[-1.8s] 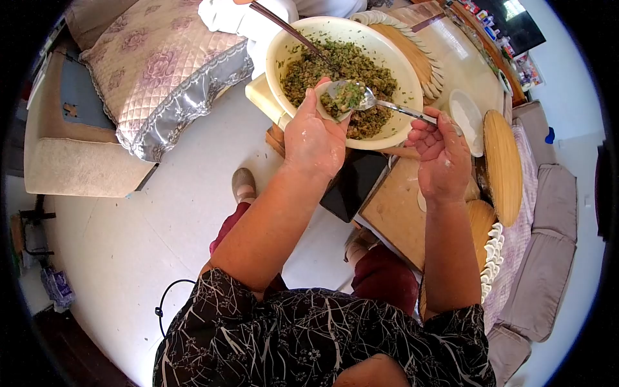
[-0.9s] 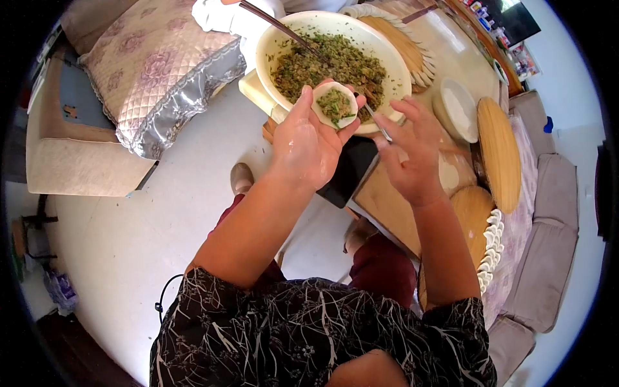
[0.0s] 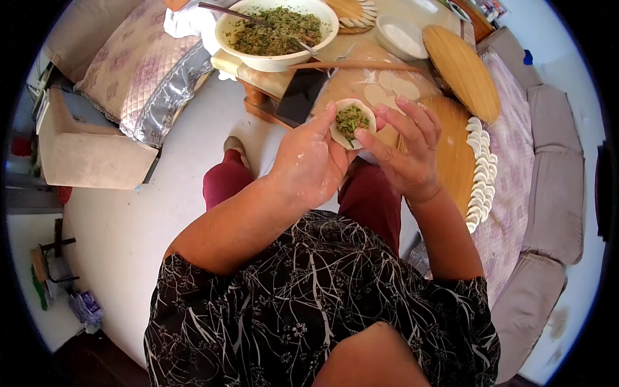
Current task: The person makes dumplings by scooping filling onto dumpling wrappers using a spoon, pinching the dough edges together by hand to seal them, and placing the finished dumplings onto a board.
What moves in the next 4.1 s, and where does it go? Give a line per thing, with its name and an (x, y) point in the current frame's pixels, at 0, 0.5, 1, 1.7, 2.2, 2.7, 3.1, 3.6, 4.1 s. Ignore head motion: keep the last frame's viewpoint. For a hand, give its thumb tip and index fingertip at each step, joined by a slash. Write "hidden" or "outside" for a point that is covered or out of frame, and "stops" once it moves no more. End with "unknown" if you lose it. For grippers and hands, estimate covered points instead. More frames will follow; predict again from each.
dumpling wrapper with filling: (352, 123) (378, 170) (390, 196) (387, 200) (393, 193) (391, 195) (387, 203) stops
left hand: (327, 102)/(361, 100) (394, 199)/(398, 155) (397, 219)/(408, 173) (397, 215)/(406, 178) (383, 199)/(395, 168) (383, 201)/(398, 171) (386, 212)/(395, 186) (383, 208)/(399, 183) (385, 207)/(397, 195)
right hand: (377, 148)/(364, 137) (401, 182)/(402, 175) (400, 223)/(398, 208) (400, 207)/(400, 200) (401, 211)/(411, 195) (395, 214)/(406, 199) (395, 212)/(398, 201) (396, 217)/(407, 206) (401, 216)/(410, 200)

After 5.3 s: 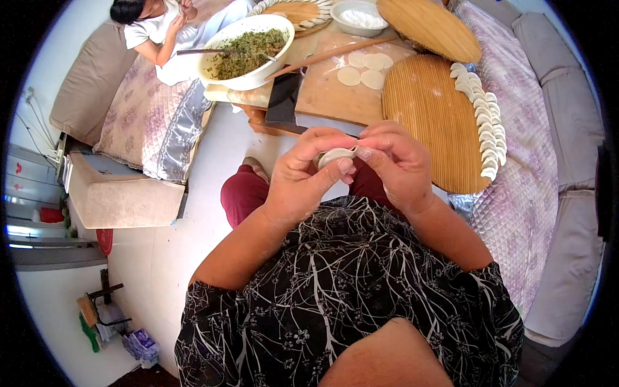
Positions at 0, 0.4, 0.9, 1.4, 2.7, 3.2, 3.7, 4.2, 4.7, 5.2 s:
dumpling wrapper with filling: (337, 157) (336, 158) (336, 162) (337, 162) (342, 156) (340, 152) (327, 145) (332, 142) (331, 146) (330, 149)
left hand: (346, 162)/(353, 145) (350, 167)/(331, 110) (353, 169)/(336, 112) (353, 170)/(337, 113) (353, 168)/(357, 152) (344, 167)/(346, 152) (327, 153)/(331, 138) (315, 152)/(311, 155) (314, 148)/(315, 162) (312, 149)/(315, 167)
right hand: (362, 155)/(360, 143) (360, 160)/(357, 146) (360, 160)/(359, 149) (360, 164)/(359, 150) (351, 156)/(352, 148) (335, 155)/(335, 145) (326, 155)/(323, 135) (344, 148)/(337, 139) (343, 148)/(334, 144) (348, 148)/(336, 145)

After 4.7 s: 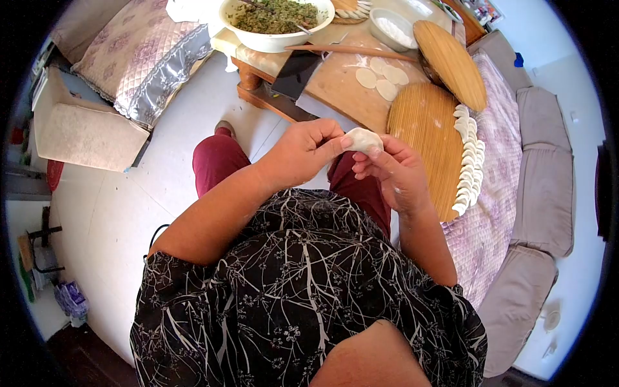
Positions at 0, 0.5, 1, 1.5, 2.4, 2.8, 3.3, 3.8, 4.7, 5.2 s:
dumpling wrapper with filling: (363, 141) (362, 144) (363, 150) (365, 154) (358, 157) (355, 163) (352, 174) (352, 158) (447, 132) (460, 140)
left hand: (346, 137)/(338, 151) (346, 137)/(338, 156) (350, 144)/(343, 158) (355, 155)/(345, 166) (350, 150)/(340, 161) (345, 150)/(334, 161) (348, 147)/(336, 163) (344, 131)/(338, 142) (346, 126)/(343, 114) (340, 117)/(338, 108)
right hand: (376, 148)/(363, 140) (381, 149)/(366, 141) (380, 153)/(368, 142) (381, 157)/(368, 147) (369, 154)/(359, 143) (364, 160)/(353, 153) (360, 168)/(350, 164) (356, 158)/(348, 153) (450, 137)/(456, 134) (463, 145)/(465, 139)

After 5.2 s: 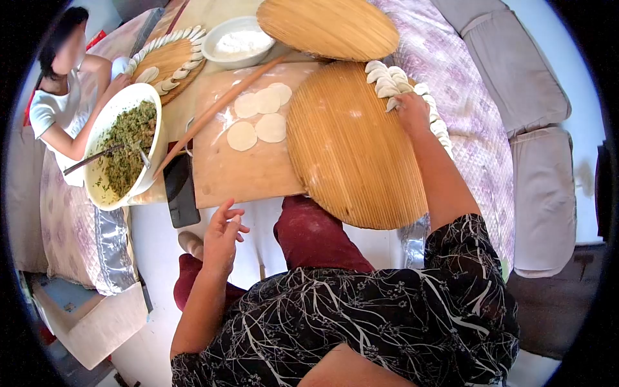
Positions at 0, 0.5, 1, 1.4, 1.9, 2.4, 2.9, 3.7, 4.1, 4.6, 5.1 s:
metal spoon: (142, 154) (142, 154) (142, 154) (142, 154) (142, 154) (142, 154) (142, 154) (120, 154) (128, 158) (152, 143) (131, 141)
round dumpling wrapper: (271, 128) (271, 128) (271, 128) (266, 141) (265, 145) (241, 151) (172, 191) (98, 233) (100, 229) (98, 224) (105, 205)
left hand: (238, 219)/(233, 202) (237, 216)/(233, 199) (216, 199)/(216, 187) (212, 184)/(214, 173) (197, 178)/(201, 167) (185, 179)/(189, 169) (161, 185)/(169, 174) (93, 238)/(94, 223) (94, 233)/(96, 218) (93, 228)/(95, 211) (100, 209)/(101, 192)
right hand: (399, 107)/(398, 98) (328, 117)/(321, 101) (263, 159)/(266, 136) (263, 138)/(262, 121) (260, 142)/(268, 130) (245, 148)/(249, 139) (176, 159)/(174, 150) (108, 158)/(112, 157) (110, 150)/(116, 157) (145, 116)/(146, 125) (126, 119)/(126, 125)

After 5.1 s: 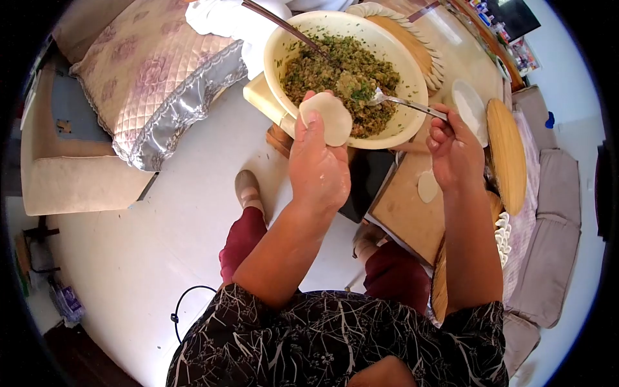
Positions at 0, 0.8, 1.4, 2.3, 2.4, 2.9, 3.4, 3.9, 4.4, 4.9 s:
metal spoon: (395, 100) (378, 136) (387, 120) (397, 120) (396, 118) (410, 109) (387, 120) (399, 103) (385, 127) (410, 104)
round dumpling wrapper: (325, 119) (334, 111) (338, 114) (302, 115) (304, 114) (303, 113) (305, 112) (308, 111) (329, 112) (337, 113)
left hand: (311, 113)/(324, 95) (305, 106)/(322, 86) (308, 108)/(328, 84) (270, 119)/(293, 93) (269, 118)/(291, 90) (274, 113)/(297, 88) unknown
right hand: (456, 112)/(440, 107) (403, 188)/(402, 175) (457, 136)/(437, 129) (438, 108)/(422, 110) (444, 106)/(428, 109) (448, 117)/(437, 112) (426, 112)/(411, 113) (457, 114)/(440, 110) (427, 179)/(421, 161) (485, 135)/(465, 122)

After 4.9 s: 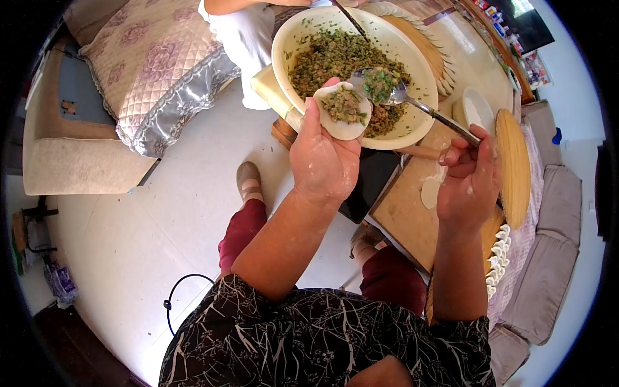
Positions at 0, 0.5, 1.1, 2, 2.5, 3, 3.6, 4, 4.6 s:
metal spoon: (419, 105) (412, 108) (397, 117) (420, 146) stops
round dumpling wrapper: (342, 110) (340, 111) (342, 113) (425, 321) (426, 360) (429, 378) outside outside outside
left hand: (309, 102)/(335, 78) (307, 103)/(335, 80) (302, 104)/(335, 83) (415, 306)/(448, 301) (428, 348)/(447, 344) outside/(447, 362) outside/(446, 376) outside/(444, 381) outside/(445, 374)
right hand: (494, 143)/(473, 128) (487, 129)/(467, 121) (425, 133)/(420, 124) (434, 329)/(438, 332) (426, 365)/(429, 372) (436, 377)/(444, 377) outside outside outside

